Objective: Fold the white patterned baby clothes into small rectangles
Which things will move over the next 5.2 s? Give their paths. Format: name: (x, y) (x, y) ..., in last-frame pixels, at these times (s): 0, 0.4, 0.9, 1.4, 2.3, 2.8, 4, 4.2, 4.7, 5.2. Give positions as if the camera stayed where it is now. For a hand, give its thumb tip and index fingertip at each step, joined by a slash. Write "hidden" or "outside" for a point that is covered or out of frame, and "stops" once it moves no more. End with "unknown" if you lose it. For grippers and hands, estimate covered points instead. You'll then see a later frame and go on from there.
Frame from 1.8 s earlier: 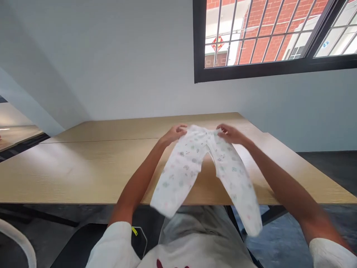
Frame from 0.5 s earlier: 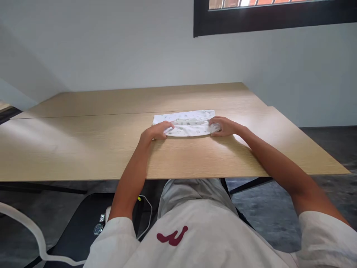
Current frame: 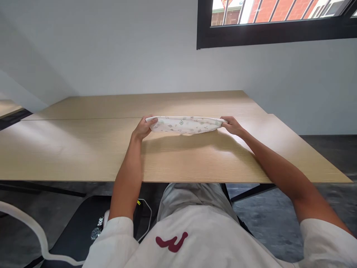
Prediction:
white patterned baby pants: (187, 124) (190, 125) (193, 128) (193, 131) stops
left hand: (159, 119)/(158, 122) (168, 125)/(166, 122) (169, 119)/(168, 119) (168, 130)/(169, 127) unknown
right hand: (221, 125)/(220, 126) (219, 120)/(219, 119) (217, 128)/(220, 127) (219, 123)/(219, 122) (221, 125)/(220, 128) (220, 125)/(222, 127) (208, 143)/(207, 144) (208, 144)/(204, 144) (206, 143)/(207, 143) (203, 144)/(205, 144)

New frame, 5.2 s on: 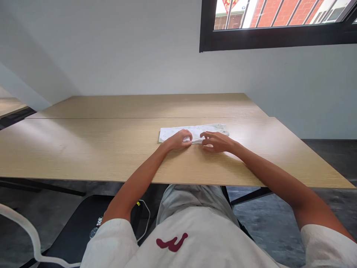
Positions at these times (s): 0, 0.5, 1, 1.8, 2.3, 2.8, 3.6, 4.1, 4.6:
left hand: (191, 143)/(191, 142) (191, 141)/(193, 141) (189, 138)/(191, 131) (198, 144)/(196, 133) (198, 143)/(189, 130) (189, 134)/(179, 124) (187, 128)/(183, 119) (195, 133)/(192, 125) (185, 129)/(178, 122)
right hand: (204, 146)/(205, 145) (204, 145)/(209, 147) (206, 143)/(201, 143) (199, 143)/(197, 135) (199, 143)/(200, 131) (202, 137)/(204, 126) (203, 126)/(205, 120) (192, 130)/(192, 124) (205, 126)/(209, 120)

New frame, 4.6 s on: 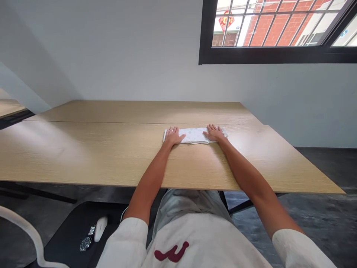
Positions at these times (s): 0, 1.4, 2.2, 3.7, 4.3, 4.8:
white patterned baby pants: (195, 136) (199, 140) (209, 143) (193, 142) (194, 143) (211, 141)
left hand: (185, 134)/(178, 128) (185, 144)/(185, 143) (190, 139)/(191, 139) (179, 142)/(187, 133) (187, 128)/(190, 121) (194, 147)/(197, 142)
right hand: (204, 132)/(208, 126) (220, 135)/(222, 127) (231, 126)/(229, 127) (206, 146)/(204, 144) (206, 134)/(203, 139) unknown

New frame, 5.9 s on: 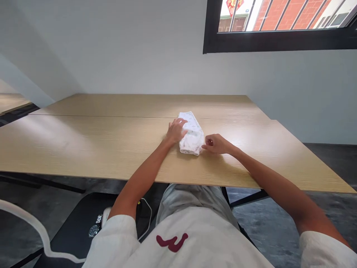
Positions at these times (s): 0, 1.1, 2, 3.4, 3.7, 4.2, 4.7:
left hand: (189, 132)/(189, 124) (195, 139)/(195, 133) (186, 158)/(189, 155) (186, 160)/(184, 157) (191, 161)/(187, 156) (191, 161)/(186, 156) (189, 163)/(190, 155)
right hand: (202, 147)/(209, 147) (196, 153)/(195, 155) (202, 154)/(203, 156) (202, 157)/(197, 158) (206, 159)/(205, 160) (205, 159)/(203, 160) (203, 163)/(205, 160)

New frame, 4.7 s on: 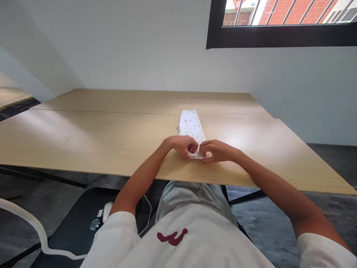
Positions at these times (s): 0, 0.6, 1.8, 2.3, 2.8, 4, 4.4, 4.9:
white patterned baby pants: (191, 132) (191, 133) (192, 133) (192, 135) (193, 134) (192, 129) (191, 130) (200, 152)
left hand: (190, 161)/(191, 153) (197, 161)/(192, 154) (203, 156)/(203, 156) (194, 142)/(194, 140) (196, 145)/(195, 145) (199, 142)/(200, 137) (196, 145)/(199, 137) (196, 152)/(202, 141)
right hand: (204, 161)/(206, 158) (207, 157)/(205, 159) (206, 145)/(206, 147) (205, 150)/(204, 151) (202, 161)/(204, 159) (205, 142)/(207, 137) (204, 149)/(205, 145) (209, 155)/(208, 150)

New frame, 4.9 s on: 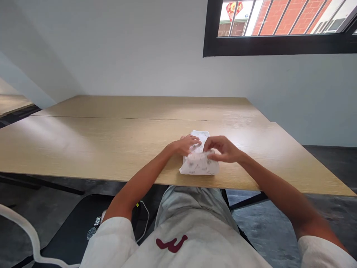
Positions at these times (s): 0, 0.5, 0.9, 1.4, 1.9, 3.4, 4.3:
white patterned baby pants: (199, 156) (203, 159) (201, 159) (201, 158) (201, 157) (198, 148) (199, 149)
left hand: (196, 156)/(201, 145) (197, 142)/(200, 140) (199, 142)/(199, 141) (198, 145)/(198, 141) (199, 144)/(199, 139) (190, 140)/(194, 144) (197, 147)/(200, 145)
right hand: (207, 159)/(207, 154) (206, 140)/(206, 140) (205, 140)/(204, 140) (204, 144)/(205, 142) (204, 143)/(207, 138) (212, 147)/(205, 148) (202, 147)/(195, 142)

